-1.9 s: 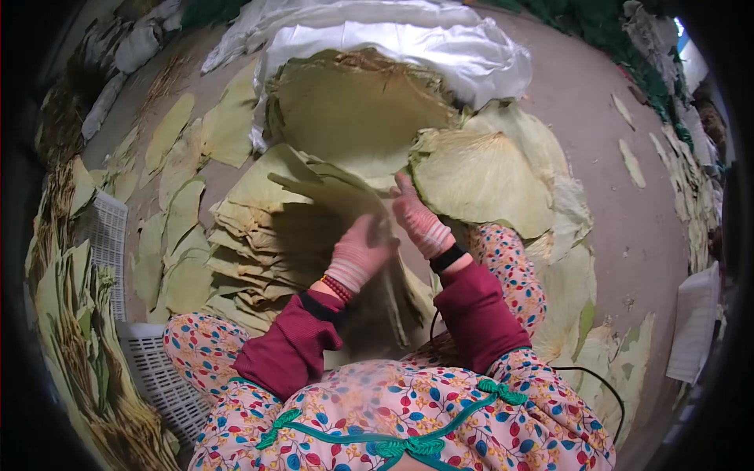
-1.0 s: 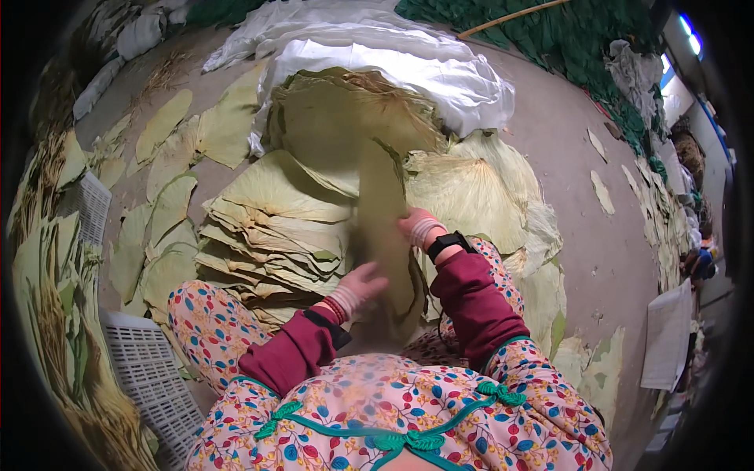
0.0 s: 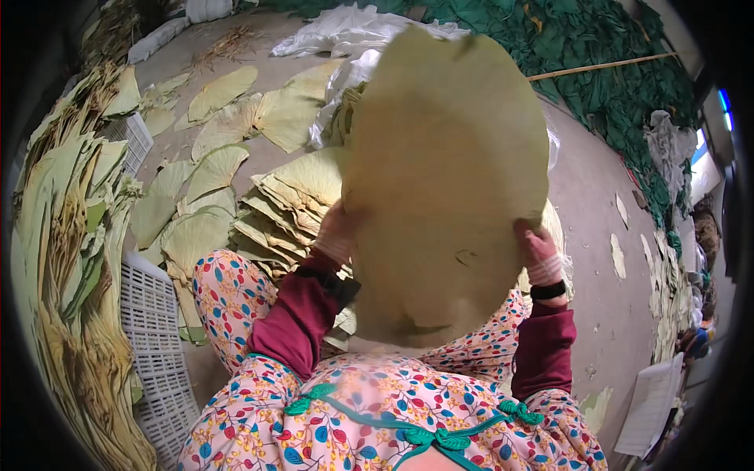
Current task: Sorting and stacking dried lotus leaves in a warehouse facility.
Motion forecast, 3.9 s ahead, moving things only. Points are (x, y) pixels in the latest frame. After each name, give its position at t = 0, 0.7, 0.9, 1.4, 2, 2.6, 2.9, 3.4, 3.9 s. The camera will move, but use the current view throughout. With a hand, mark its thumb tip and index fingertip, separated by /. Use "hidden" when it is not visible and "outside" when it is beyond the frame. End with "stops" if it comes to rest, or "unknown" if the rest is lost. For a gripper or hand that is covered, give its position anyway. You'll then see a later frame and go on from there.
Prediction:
small bunch of dried lotus leaves: (442, 188) (400, 255) (388, 248) (387, 239) (397, 223) (393, 239) (394, 242) (368, 286) (309, 154)
left hand: (361, 204)/(366, 192) (384, 248)/(377, 220) (382, 247)/(375, 217) (376, 206)/(384, 188) (374, 197)/(385, 186) (380, 220)/(391, 211) (389, 251)/(392, 225) (355, 273)/(382, 239) (251, 172)/(281, 165)
right hand: (527, 231)/(520, 213) (408, 250)/(411, 239) (404, 249)/(410, 238) (395, 246)/(391, 235) (385, 223)/(385, 203) (408, 227)/(411, 215) (400, 230)/(403, 173) (370, 287)/(383, 265) (509, 171)/(513, 138)

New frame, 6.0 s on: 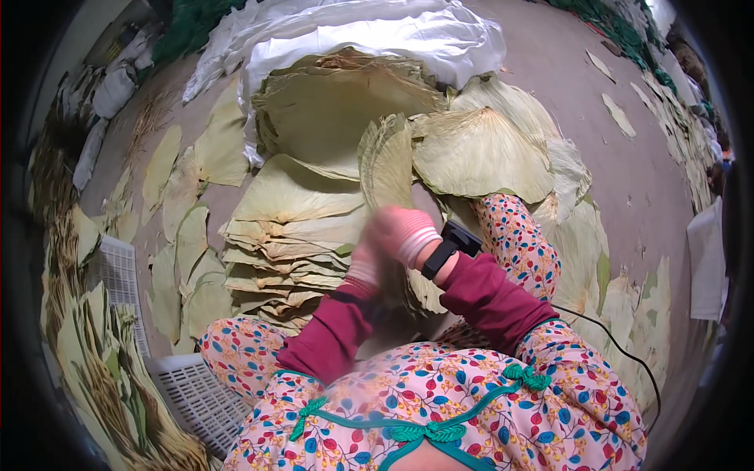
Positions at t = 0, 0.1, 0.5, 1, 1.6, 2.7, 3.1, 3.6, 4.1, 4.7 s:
small bunch of dried lotus leaves: (389, 200) (384, 189) (403, 224) (396, 225) (391, 222) (385, 204) (374, 204) (384, 192) (336, 160) hidden
single dried lotus leaf: hidden hidden (488, 173) (470, 204) (452, 181) (417, 231) (414, 221) (426, 218) (412, 211) (410, 206)
left hand: (377, 228)/(385, 215) (393, 235)/(393, 219) (348, 202)/(363, 196) (383, 205)/(373, 212) (383, 217)/(377, 205) (402, 211)/(377, 196) (405, 207)/(376, 193) (425, 209)/(388, 198) (322, 180)/(323, 182) unknown
right hand: (377, 232)/(384, 224) (380, 224)/(377, 215) (605, 102)/(597, 87) (474, 183)/(472, 174) (430, 214)/(431, 205) (411, 237)/(411, 223) (426, 221)/(424, 227) (441, 225)/(440, 233) (438, 218)/(439, 226) (442, 208)/(441, 214)

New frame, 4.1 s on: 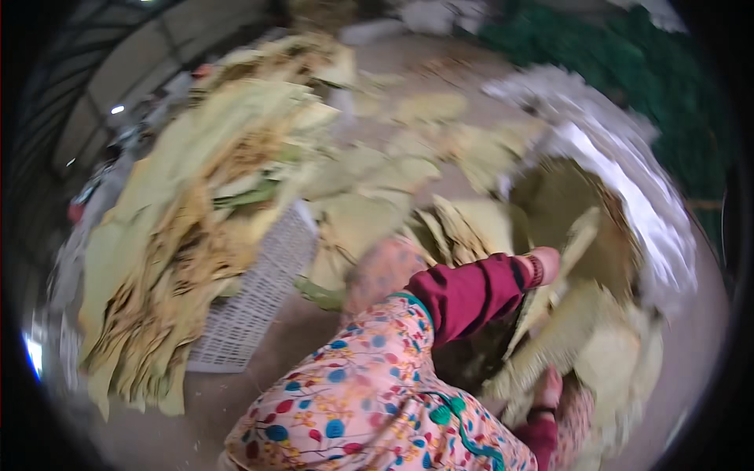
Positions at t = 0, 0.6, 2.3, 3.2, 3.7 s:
small bunch of dried lotus leaves: (563, 265) (178, 2) hidden hidden hidden
single dried lotus leaf: (554, 341) (547, 339) (593, 258) (563, 391) (600, 332)
green-patched dried lotus leaf: hidden hidden (533, 173) (476, 261) (497, 227)
left hand: (545, 264)/(542, 266) outside (492, 218)/(491, 213) (443, 225)/(439, 224) (499, 254)/(500, 247)
right hand: (547, 365)/(541, 370) (550, 364)/(545, 366) (592, 273)/(600, 262) (610, 384)/(618, 390) (510, 269)/(518, 241)

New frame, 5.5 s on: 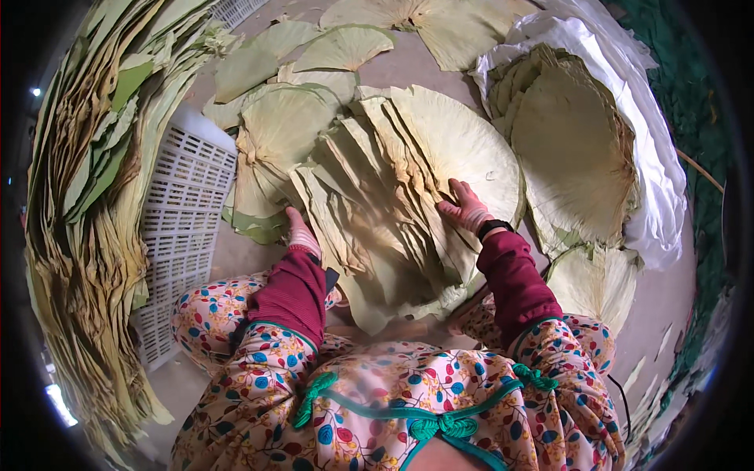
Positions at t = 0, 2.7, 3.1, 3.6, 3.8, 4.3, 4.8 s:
large stack of dried lotus leaves: (395, 200) (413, 45) (373, 185) (393, 190) (393, 187) (430, 175) (407, 172)
right hand: (439, 207)/(452, 180) (489, 129)/(478, 107) (451, 186)/(447, 170) (484, 181)/(490, 182) (464, 175)/(464, 173) (486, 165)/(483, 163) (448, 158)/(443, 155)

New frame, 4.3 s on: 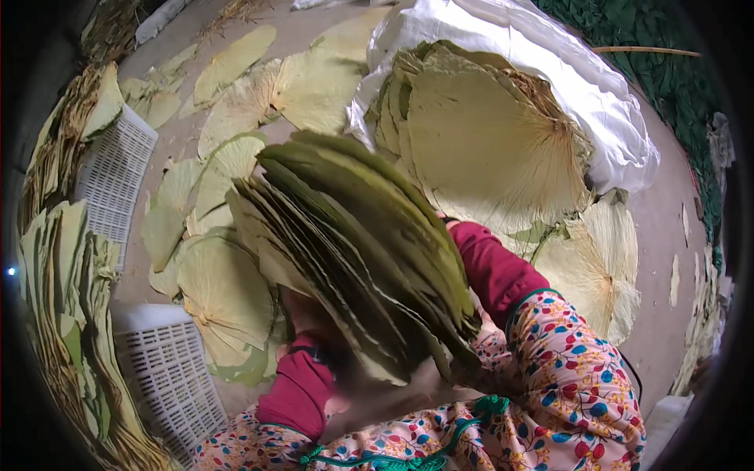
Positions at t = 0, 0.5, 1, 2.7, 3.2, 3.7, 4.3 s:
large stack of dried lotus leaves: (359, 253) (335, 255) (228, 390) (322, 297) (311, 264) (222, 336) (226, 348)
left hand: (292, 276)/(318, 257) (313, 283)/(327, 272) (298, 261)/(286, 253) (292, 285)/(286, 278) (317, 279)/(329, 268) (341, 277)/(342, 274) (357, 270)/(354, 260)
right hand: (410, 209)/(408, 206) (367, 228)/(363, 225) (413, 229)/(392, 203) (405, 171)/(415, 162) (379, 218)/(381, 206) (340, 234)/(330, 188) (283, 229)/(320, 199)

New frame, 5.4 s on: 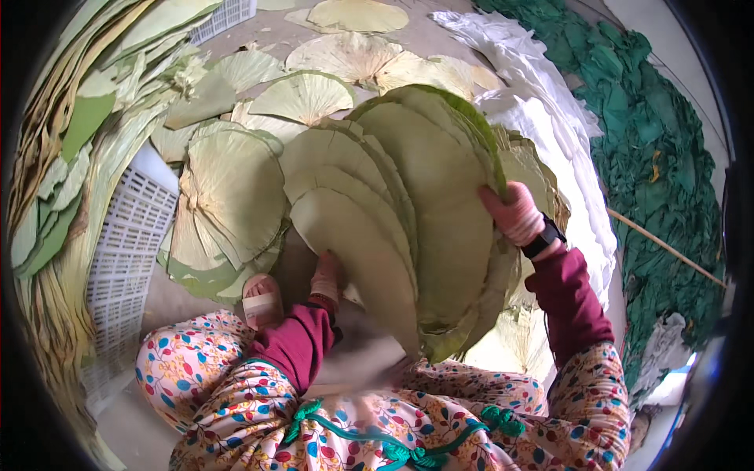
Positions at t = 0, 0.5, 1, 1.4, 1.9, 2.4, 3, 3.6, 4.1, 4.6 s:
large stack of dried lotus leaves: (359, 230) (382, 222) (440, 209) (434, 242) stops
thick bunch of dried lotus leaves: (454, 212) (545, 186) (602, 218) (608, 261) (539, 225) (423, 277) (368, 287) stops
few folded dried lotus leaves: hidden hidden hidden hidden hidden hidden hidden (307, 327) (299, 338) (289, 342)
fan-shaped dried lotus leaf: hidden hidden hidden hidden hidden hidden hidden hidden (366, 307) (373, 284)
left hand: (329, 247)/(338, 244) (343, 254)/(317, 242) (395, 227)/(366, 208) (377, 214)/(353, 201) (342, 176)/(335, 154) (363, 333)/(370, 307) (335, 388)/(342, 360) (335, 365)/(339, 355) (332, 364)/(337, 358) (312, 391)/(313, 387)
right hand: (486, 196)/(479, 197) (643, 181)/(636, 170) (680, 206)/(674, 190) (667, 238)/(666, 229) (642, 211)/(628, 214) (366, 311)/(357, 311) (403, 282)/(411, 272) (394, 265)/(406, 257) (390, 285)/(399, 261) (425, 279)/(417, 272)

